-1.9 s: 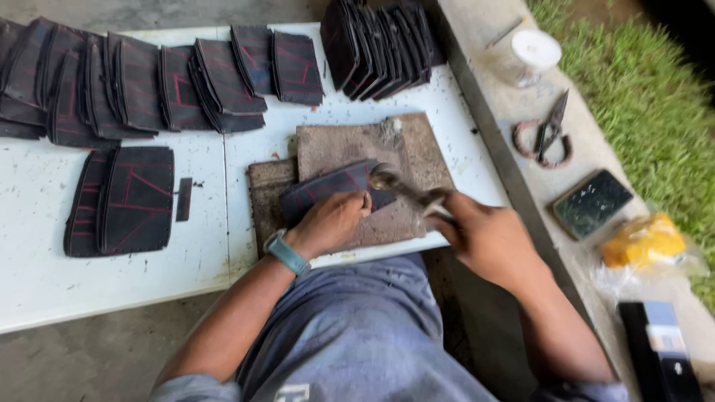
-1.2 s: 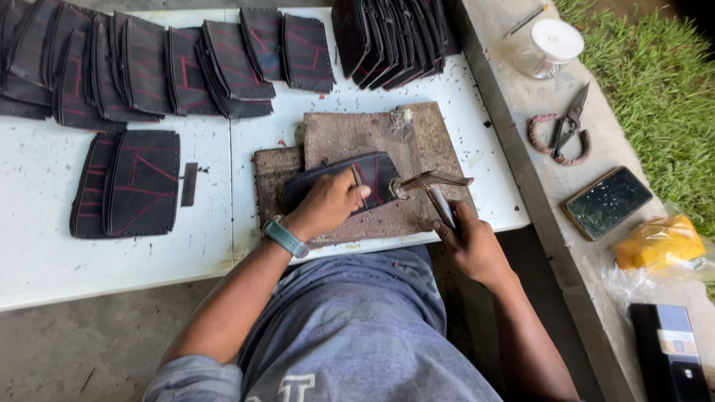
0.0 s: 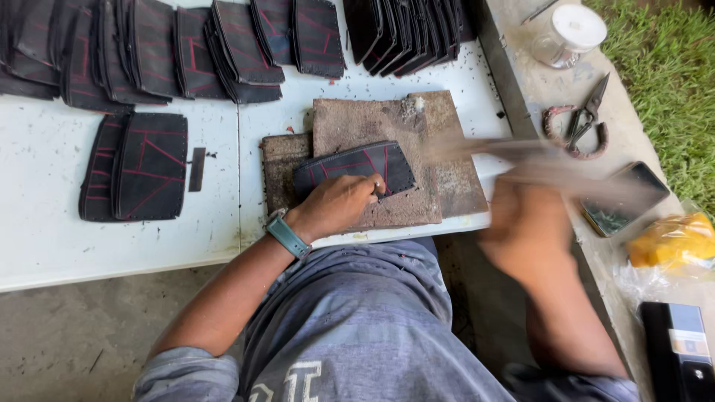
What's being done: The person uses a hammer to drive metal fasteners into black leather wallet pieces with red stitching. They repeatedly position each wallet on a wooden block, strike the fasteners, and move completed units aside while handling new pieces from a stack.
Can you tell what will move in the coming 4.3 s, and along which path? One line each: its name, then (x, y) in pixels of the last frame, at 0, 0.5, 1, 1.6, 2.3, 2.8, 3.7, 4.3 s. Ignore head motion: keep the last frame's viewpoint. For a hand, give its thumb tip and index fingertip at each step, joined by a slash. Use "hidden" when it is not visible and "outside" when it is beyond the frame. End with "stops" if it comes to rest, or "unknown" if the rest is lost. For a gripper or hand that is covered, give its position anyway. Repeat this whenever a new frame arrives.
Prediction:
metal claw hammer: (536, 173) (502, 179) (626, 214) (650, 139) (618, 218) (547, 129) (471, 182) (463, 186)
black leather wallet with red stitching: (354, 174) (355, 178) (354, 179) (353, 179) (354, 180) (353, 175) (337, 165) (337, 159)
thin metal punch: (377, 190) (357, 178) (366, 188) (363, 191) (350, 183) (355, 187) (298, 133) (301, 132)
left hand: (372, 197)/(373, 190) (366, 188)/(357, 187) (370, 201)/(360, 195) (367, 202)/(361, 198) (360, 193)/(351, 191) (361, 201)/(354, 196) (308, 124)/(316, 133) (303, 123)/(313, 133)
right hand: (480, 194)/(492, 177) (480, 197)/(498, 179) (578, 188)/(616, 160) (563, 134)/(574, 121) (646, 168)/(626, 196) (510, 161)/(533, 146) (449, 197)/(455, 180) (443, 198)/(448, 184)

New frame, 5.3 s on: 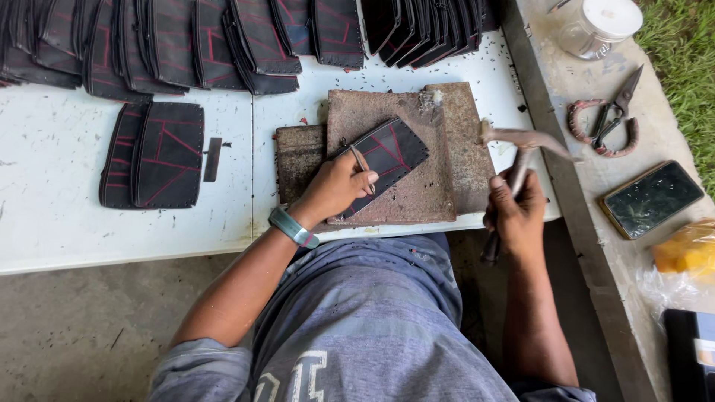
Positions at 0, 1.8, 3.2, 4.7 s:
metal claw hammer: (520, 168) (491, 172) (583, 137) (536, 170)
black leather wallet with red stitching: (374, 165) (344, 124) (389, 146) (393, 152)
thin metal punch: (362, 168) (330, 91) (383, 151) (373, 160)
left hand: (378, 175)/(367, 176) (327, 87)/(331, 90) (392, 161)/(384, 157) (384, 168)/(376, 168)
right hand: (493, 179)/(500, 180) (331, 273)/(309, 234) (565, 157)/(564, 158) (516, 185)/(525, 186)

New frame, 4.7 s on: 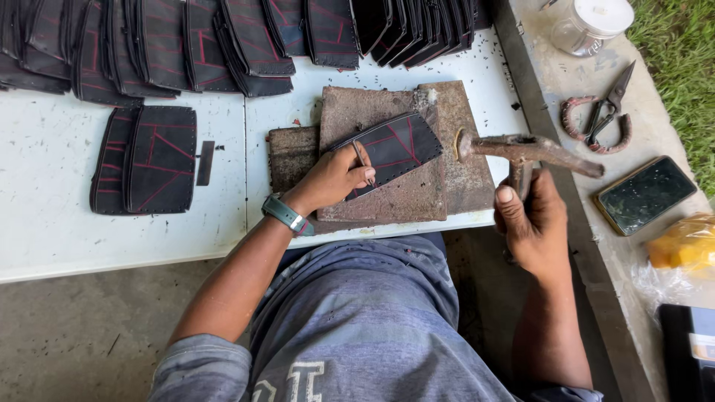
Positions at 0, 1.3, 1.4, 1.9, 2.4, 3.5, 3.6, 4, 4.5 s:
metal claw hammer: (521, 170) (481, 156) (516, 148) (665, 210) (665, 117) (650, 222) outside (589, 140) (463, 171)
thin metal punch: (362, 162) (365, 164) (363, 162) (360, 165) (370, 174) (358, 179) (362, 176) stops
left hand: (373, 170)/(365, 170) (374, 175)/(366, 173) (374, 173)/(364, 171) (369, 180)/(361, 176) (373, 188)/(369, 182) (362, 193)/(357, 186) (364, 192)/(360, 187) (365, 198)/(362, 190) (369, 190)/(365, 187)
right hand: (502, 185)/(510, 186) (475, 178)/(491, 157) (497, 170)/(518, 155) outside/(682, 192) (580, 120)/(613, 106) (714, 169)/(673, 195) (656, 161)/(635, 175) (541, 166)/(563, 168) (462, 202)/(471, 174)

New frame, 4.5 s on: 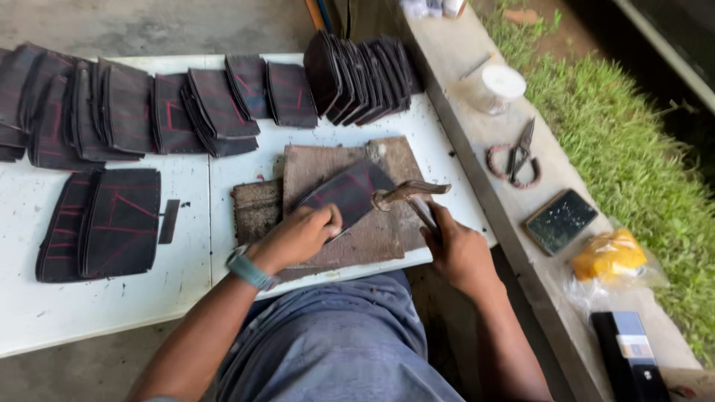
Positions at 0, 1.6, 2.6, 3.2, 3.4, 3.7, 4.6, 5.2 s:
metal claw hammer: (420, 207) (424, 204) (558, 203) (562, 172) (610, 199) (430, 200) (404, 203) (386, 207)
black leather wallet with red stitching: (341, 201) (347, 186) stops
thin metal punch: (332, 219) (344, 223) (330, 210) (345, 218) (347, 217) (333, 205) (339, 221) (340, 224)
left hand: (338, 231)/(334, 228) (346, 234)/(347, 225) (342, 218)/(334, 218) (349, 231)/(341, 221) (350, 229)/(344, 214) (342, 216)/(335, 214) (346, 229)/(338, 223) (342, 231)/(345, 221)
right hand: (423, 235)/(428, 209) (433, 227)/(432, 225) (522, 216)/(535, 231) (527, 195)/(530, 213) (514, 199)/(512, 205) (433, 229)/(443, 208) (416, 222)/(415, 212) (405, 231)/(406, 211)

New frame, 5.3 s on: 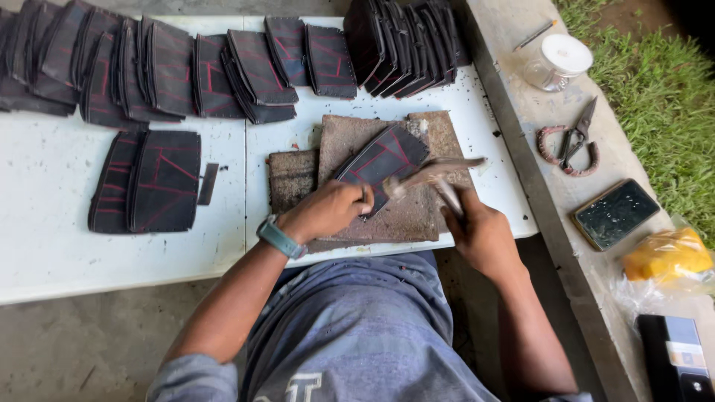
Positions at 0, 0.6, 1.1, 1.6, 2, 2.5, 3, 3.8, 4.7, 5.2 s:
metal claw hammer: (442, 186) (454, 208) (433, 181) (433, 181) (460, 187) (479, 192) stops
black leather wallet with red stitching: (380, 169) (378, 158) (376, 155) (375, 158) (353, 157) (369, 184) (390, 205) (360, 156) (342, 145) (350, 162)
thin metal punch: (364, 198) (360, 183) (373, 196) (375, 196) hidden hidden hidden (388, 160) (345, 135) (359, 162)
left hand: (371, 205)/(370, 202) (372, 192)/(365, 189) (376, 207)/(372, 199) (378, 207)/(369, 200) (296, 133)/(311, 134) (296, 152)/(307, 157) (320, 167)/(333, 176) (398, 166)/(395, 164) (352, 126)/(347, 134) (364, 154)/(359, 162)
right hand: (444, 211)/(453, 187) (449, 229)/(462, 211) (464, 202)/(469, 185) (459, 207)/(458, 191) (467, 207)/(468, 180) (410, 211)/(427, 166) (334, 226)/(332, 179) (343, 292)/(334, 261) (332, 297)/(322, 248) (393, 252)/(391, 243)

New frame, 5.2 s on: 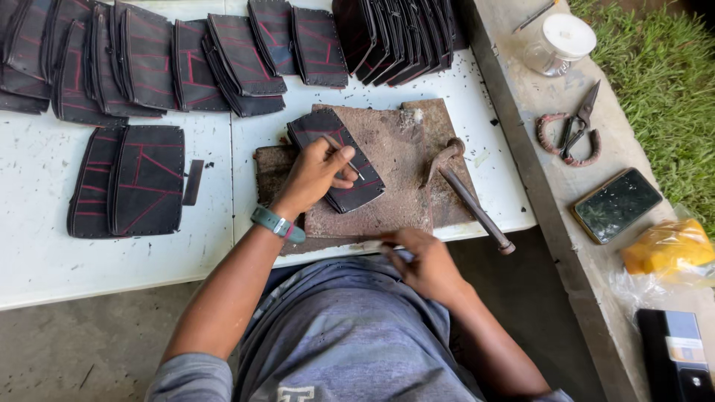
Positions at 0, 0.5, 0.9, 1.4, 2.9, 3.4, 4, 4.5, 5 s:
metal claw hammer: (461, 191) (458, 185) (501, 168) (421, 181) (693, 208) (642, 175) (449, 199) (608, 182) (426, 183)
thin metal punch: (345, 160) (355, 184) (359, 173) (373, 188) (366, 180) (366, 183) (355, 177) (350, 178) (361, 190)
left hand: (349, 152)/(346, 159) (367, 180)/(358, 183) (366, 176)/(361, 178) (380, 197)/(375, 190) (369, 194)/(365, 189) (368, 197)/(362, 193) (366, 185)/(354, 184) (362, 188)/(355, 186) (365, 202)/(362, 196)
right hand: (382, 252)/(380, 243) (457, 196)/(470, 176) (489, 184)/(498, 176) (434, 195)/(442, 171) (657, 184)/(685, 169) (579, 173)/(597, 173) (448, 222)/(462, 201) (563, 181)/(577, 176) (450, 203)/(451, 176)

